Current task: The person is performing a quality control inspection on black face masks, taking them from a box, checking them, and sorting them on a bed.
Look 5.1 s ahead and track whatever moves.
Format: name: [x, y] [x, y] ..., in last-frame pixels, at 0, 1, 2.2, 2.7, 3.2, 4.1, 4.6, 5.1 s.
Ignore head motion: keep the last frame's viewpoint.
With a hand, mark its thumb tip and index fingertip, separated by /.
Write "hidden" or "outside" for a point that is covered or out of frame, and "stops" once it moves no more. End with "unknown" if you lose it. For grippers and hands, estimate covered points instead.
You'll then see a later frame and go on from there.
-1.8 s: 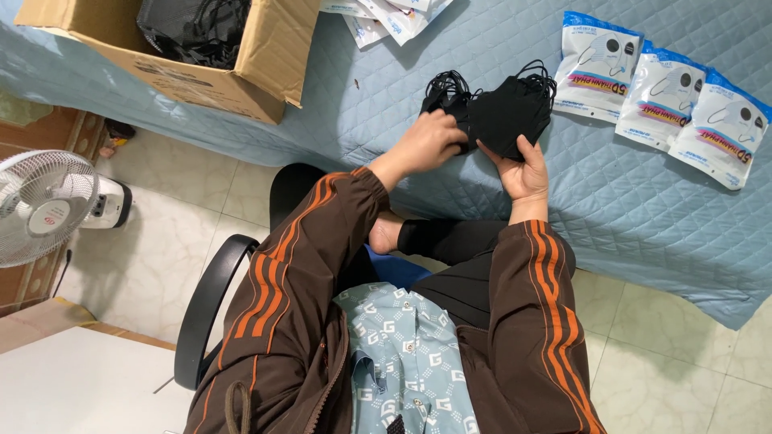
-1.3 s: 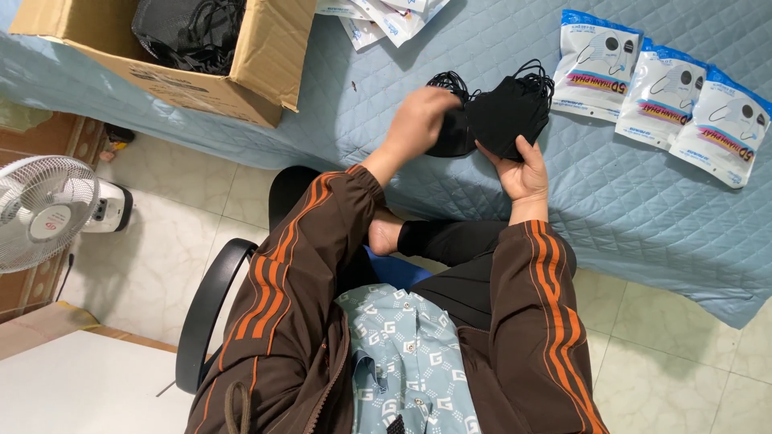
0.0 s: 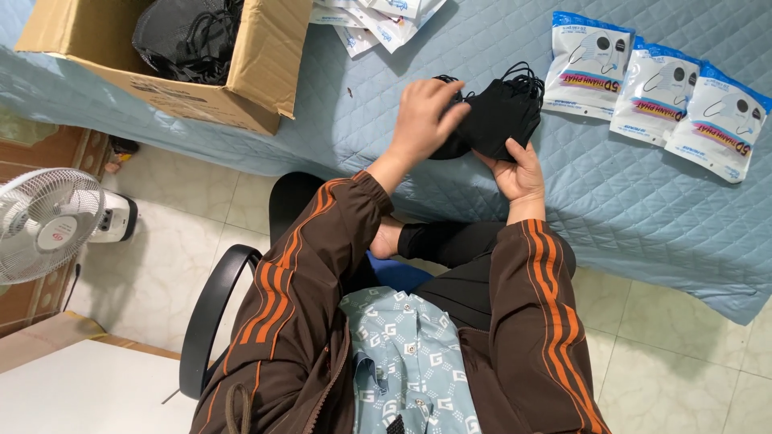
black face mask: hidden [454, 99] [438, 131] [451, 138] stops
left hand: [465, 106]/[461, 85] [417, 99]/[421, 87] [410, 132]/[411, 111] [434, 164]/[420, 97] [438, 157]/[422, 100] [430, 152]/[413, 95] [463, 131]/[453, 89] [453, 128]/[457, 107]

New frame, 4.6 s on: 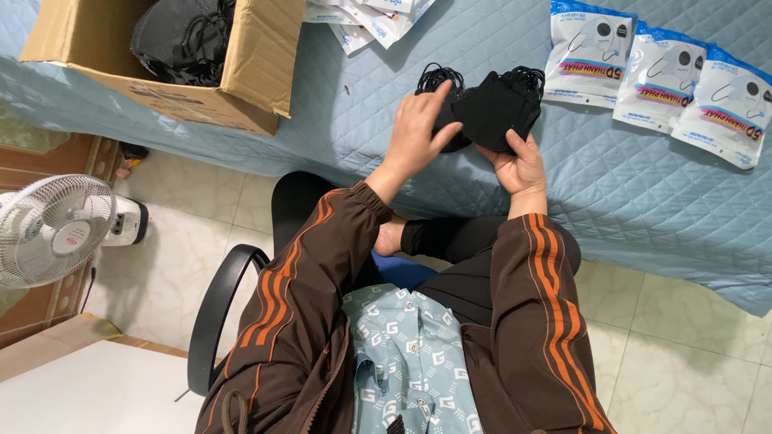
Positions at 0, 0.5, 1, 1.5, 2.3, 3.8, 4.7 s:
black face mask: hidden [489, 117] [447, 96] [433, 120] stops
black face mask: hidden hidden hidden hidden hidden [490, 115] [427, 88]
left hand: [461, 125]/[448, 83] [451, 122]/[454, 101] [412, 89]/[413, 82] [405, 116]/[407, 107] [429, 153]/[405, 90] [469, 121]/[464, 119] [392, 101]/[394, 93]

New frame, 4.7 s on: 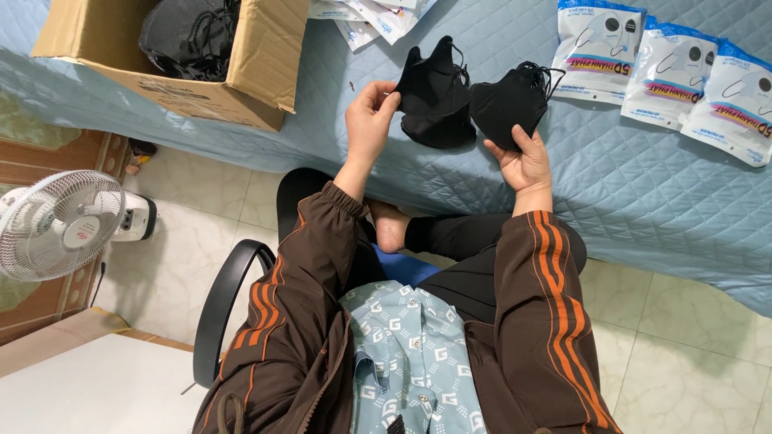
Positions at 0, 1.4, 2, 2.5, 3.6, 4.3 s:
black face mask: [431, 83] [445, 122] stops
left hand: [396, 97]/[398, 89] [417, 116]/[411, 95] [471, 131]/[468, 87] [472, 134]/[468, 91] [462, 118]/[460, 75] [474, 117]/[473, 83]

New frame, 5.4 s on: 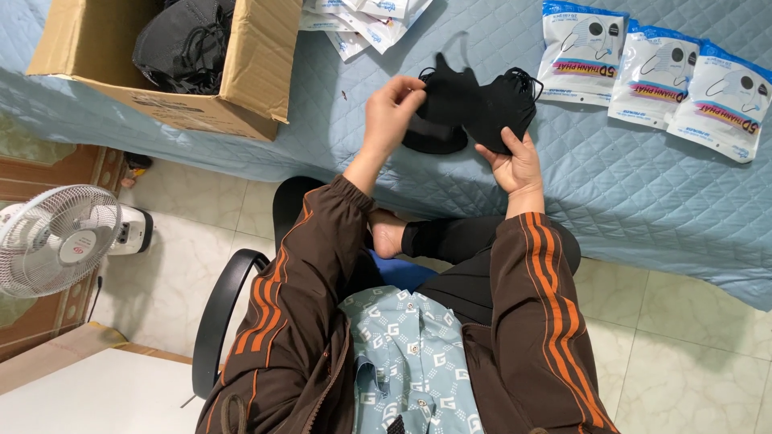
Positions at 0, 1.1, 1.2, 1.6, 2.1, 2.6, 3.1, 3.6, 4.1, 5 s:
black face mask: [450, 96] [426, 121] [427, 121] [438, 129] [438, 129] [438, 129] [438, 129] [438, 129] [438, 129] hidden
black face mask: hidden hidden hidden hidden hidden hidden [484, 112] [482, 115] [421, 62] [438, 128]
left hand: [420, 93]/[423, 89] [406, 122]/[406, 113] [406, 123]/[404, 112] [447, 132]/[447, 93] [463, 145]/[461, 107] [455, 132]/[457, 100] [462, 111]/[461, 82] [453, 113]/[452, 106] [393, 78]/[392, 75] [409, 121]/[401, 99]

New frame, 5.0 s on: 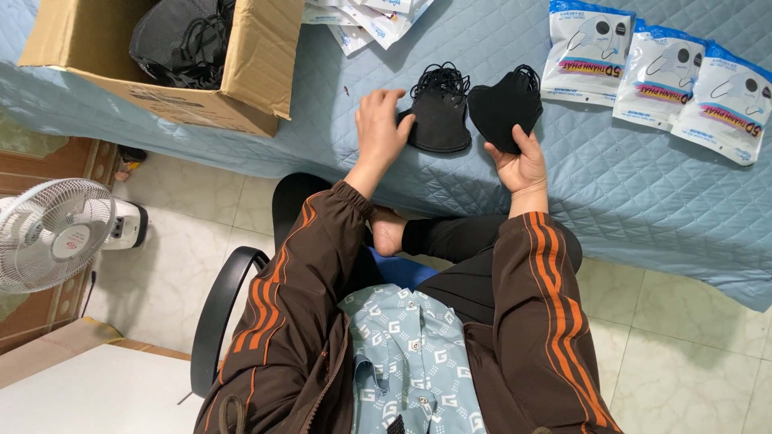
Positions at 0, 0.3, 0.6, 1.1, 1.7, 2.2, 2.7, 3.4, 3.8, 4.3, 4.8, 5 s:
black face mask: hidden hidden hidden hidden hidden [494, 113] [497, 112] [483, 110] [482, 110] [447, 80] [436, 108] [435, 116]
left hand: [412, 118]/[405, 95] [455, 125]/[454, 85] [457, 133]/[453, 95] [458, 133]/[453, 94] [446, 115]/[448, 85] [465, 114]/[463, 90] [465, 111]/[464, 108] [446, 107]/[450, 105] [446, 107]/[449, 113] [410, 85]/[415, 76] [404, 109]/[406, 97] [406, 117]/[408, 102]

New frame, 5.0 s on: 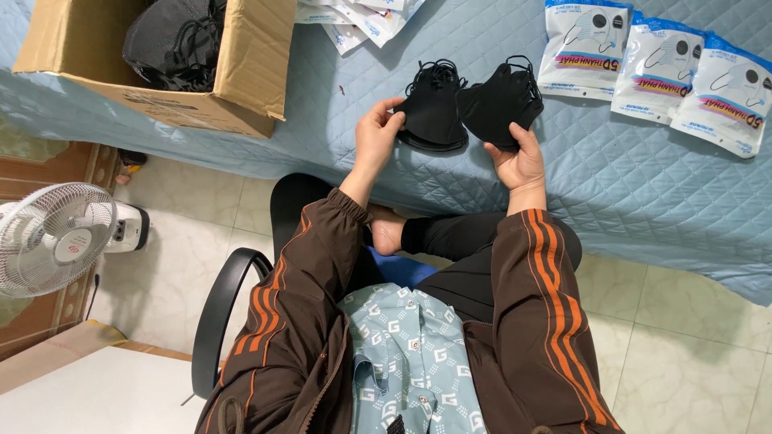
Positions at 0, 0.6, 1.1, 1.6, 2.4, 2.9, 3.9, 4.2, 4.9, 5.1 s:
stack of black face masks: [499, 106] [498, 107] [494, 111] [493, 112] [487, 125] [437, 157] [453, 169] [479, 173] [507, 157] [499, 159]
black face mask: hidden hidden hidden hidden hidden hidden [439, 171] [434, 154] [433, 115] [433, 114]
left hand: [401, 115]/[403, 99] [404, 112]/[394, 91] [421, 139]/[400, 89] [421, 152]/[401, 92] [402, 185]/[384, 131] [377, 150]/[376, 127] [406, 181]/[404, 169] [396, 157]/[398, 149] [403, 116]/[404, 108] [405, 118]/[405, 107]
right hand: [511, 124]/[514, 112] [509, 125]/[511, 111] [509, 127]/[509, 112] [506, 128]/[505, 113] [495, 139]/[500, 125] [454, 168]/[461, 156] [461, 186]/[454, 172] [491, 182]/[479, 171] [517, 176]/[514, 163] [508, 176]/[506, 162]

